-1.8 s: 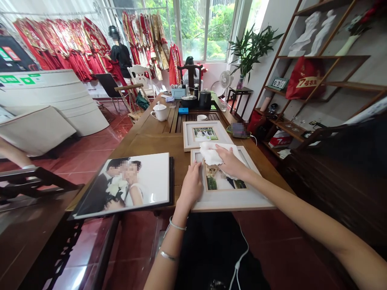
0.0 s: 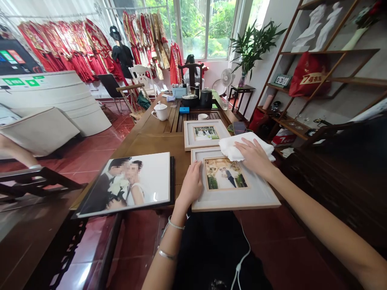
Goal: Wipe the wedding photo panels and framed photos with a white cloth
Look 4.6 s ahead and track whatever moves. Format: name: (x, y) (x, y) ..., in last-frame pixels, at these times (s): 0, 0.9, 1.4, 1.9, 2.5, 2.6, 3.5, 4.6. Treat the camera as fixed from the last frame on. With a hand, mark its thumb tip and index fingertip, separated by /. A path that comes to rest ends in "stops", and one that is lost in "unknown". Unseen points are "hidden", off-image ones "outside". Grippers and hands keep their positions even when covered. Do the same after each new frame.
white cloth: (243, 148) (255, 182) (244, 150) (246, 192) (240, 148) (239, 147) (243, 174) (241, 191)
right hand: (245, 157)/(232, 146) (264, 195)/(246, 193) (243, 162)/(228, 150) (259, 207)/(230, 198) (240, 159)/(231, 147) (237, 157)/(227, 146) (253, 184)/(232, 176) (254, 203)/(231, 199)

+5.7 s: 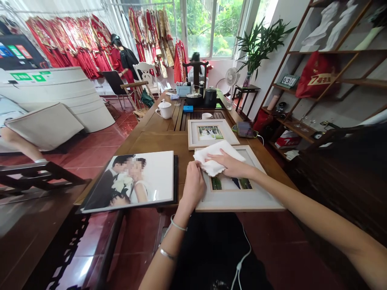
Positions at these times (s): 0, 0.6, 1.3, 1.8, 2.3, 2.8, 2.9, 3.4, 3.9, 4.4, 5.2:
white cloth: (218, 157) (249, 210) (248, 150) (262, 194) (247, 155) (241, 168) (243, 182) (249, 169) (232, 156) (246, 202) (218, 153)
wood-framed photo with golden backdrop: (231, 179) (227, 172) (230, 174) (227, 173) (230, 174) (228, 178) (225, 168) (226, 176) (231, 178) (226, 171) (230, 177)
right hand: (224, 170)/(204, 162) (270, 223)/(232, 215) (251, 162)/(234, 152) (273, 207)/(248, 202) (246, 165)/(232, 153) (245, 183)/(223, 170) (253, 198)/(224, 185) (256, 183)/(232, 171) (236, 170)/(215, 158) (262, 212)/(230, 209) (220, 164)/(207, 152)

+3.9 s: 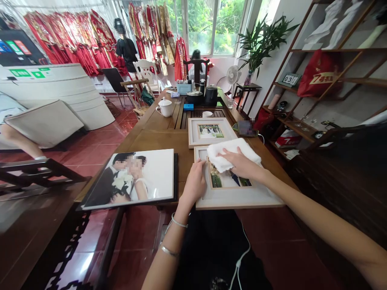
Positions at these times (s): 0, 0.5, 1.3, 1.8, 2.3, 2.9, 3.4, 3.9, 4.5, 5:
white cloth: (232, 155) (245, 200) (218, 152) (227, 160) (230, 185) (254, 163) (248, 153) (257, 192) (241, 149) (247, 192)
wood-framed photo with golden backdrop: (230, 176) (226, 170) (230, 176) (230, 178) (228, 165) (227, 173) (229, 173) (228, 170) (230, 173) (227, 169)
left hand: (201, 173)/(207, 162) (200, 173)/(206, 162) (201, 172)/(208, 161) (203, 168)/(206, 164) (204, 164)/(208, 164) (200, 171)/(208, 166) stops
right hand: (236, 168)/(216, 157) (261, 210)/(229, 207) (220, 162)/(208, 151) (236, 175)/(214, 165) (237, 200)/(215, 195) (260, 175)/(239, 166) (248, 165)/(232, 156) (260, 199)/(248, 203) (237, 158)/(223, 146) (259, 205)/(229, 201)

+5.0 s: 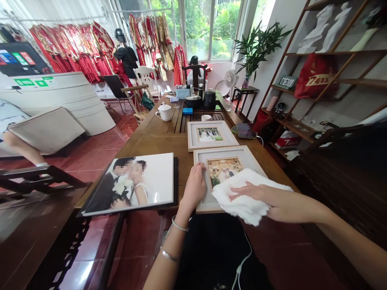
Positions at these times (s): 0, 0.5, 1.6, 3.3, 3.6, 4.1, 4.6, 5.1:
white cloth: (248, 195) (249, 163) (255, 198) (252, 203) (262, 174) (262, 172) (263, 172) (271, 179)
wood-framed photo with golden backdrop: (227, 172) (229, 176) (226, 174) (225, 173) (226, 175) (229, 177) (228, 180) (203, 142)
left hand: (200, 176)/(208, 171) (200, 176)/(208, 171) (200, 175)/(208, 173) (203, 173)/(205, 170) (200, 173)/(196, 165) (204, 173)/(197, 166) (205, 178)/(193, 168) (173, 144)/(173, 139)
right hand: (261, 208)/(230, 204) (253, 176)/(233, 163) (271, 209)/(245, 205) (271, 215)/(241, 215) (270, 188)/(252, 177) (263, 185)/(254, 172) (269, 184)/(260, 170) (270, 204)/(258, 176)

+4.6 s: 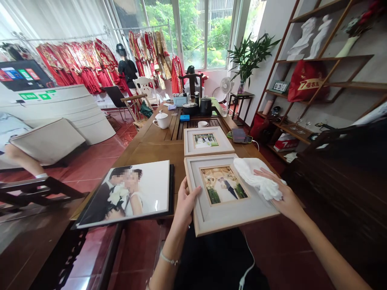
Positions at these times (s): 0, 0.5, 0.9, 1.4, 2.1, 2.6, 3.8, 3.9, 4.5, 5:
white cloth: (258, 177) (266, 183) (261, 182) stops
wood-framed photo with golden backdrop: (224, 186) (198, 149) (208, 129) (205, 135) (199, 138) (179, 138) (153, 141) stops
wood-framed photo with green backdrop: (206, 140) (206, 140) (206, 140) (206, 140) (199, 146) (175, 151) (149, 158) stops
left hand: (201, 185)/(190, 175) (169, 152)/(169, 147) (190, 132)/(189, 128) unknown
right hand: (266, 188)/(255, 175) (267, 209)/(255, 181) (231, 134)/(230, 139) (226, 143)/(228, 141) (220, 146)/(221, 144) unknown

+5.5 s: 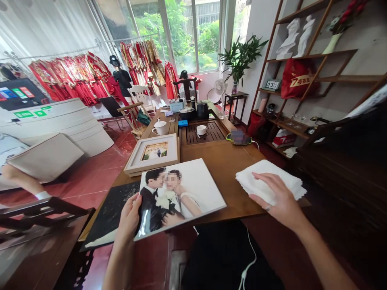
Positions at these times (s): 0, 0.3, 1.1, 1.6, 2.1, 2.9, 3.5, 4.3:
white cloth: (269, 184) (270, 184) (295, 169) (236, 164) (252, 184) (237, 186) (235, 158) (241, 176)
white close-up wedding photo panel: (175, 196) (199, 192) (219, 184) (222, 182) (220, 181) (216, 180) (223, 180) (220, 180)
left hand: (144, 192)/(144, 193) (164, 186)/(164, 187) (188, 179)/(187, 180) (203, 181)/(196, 176) (202, 182)/(197, 176) (199, 182)/(196, 171) (200, 181)/(200, 171) (196, 183)/(199, 171)
right hand: (251, 194)/(251, 175) (265, 205)/(261, 183) (291, 174)/(299, 164) (240, 174)/(226, 163) (266, 201)/(239, 184) (252, 202)/(225, 191) (241, 169)/(224, 159) (241, 190)/(230, 179)

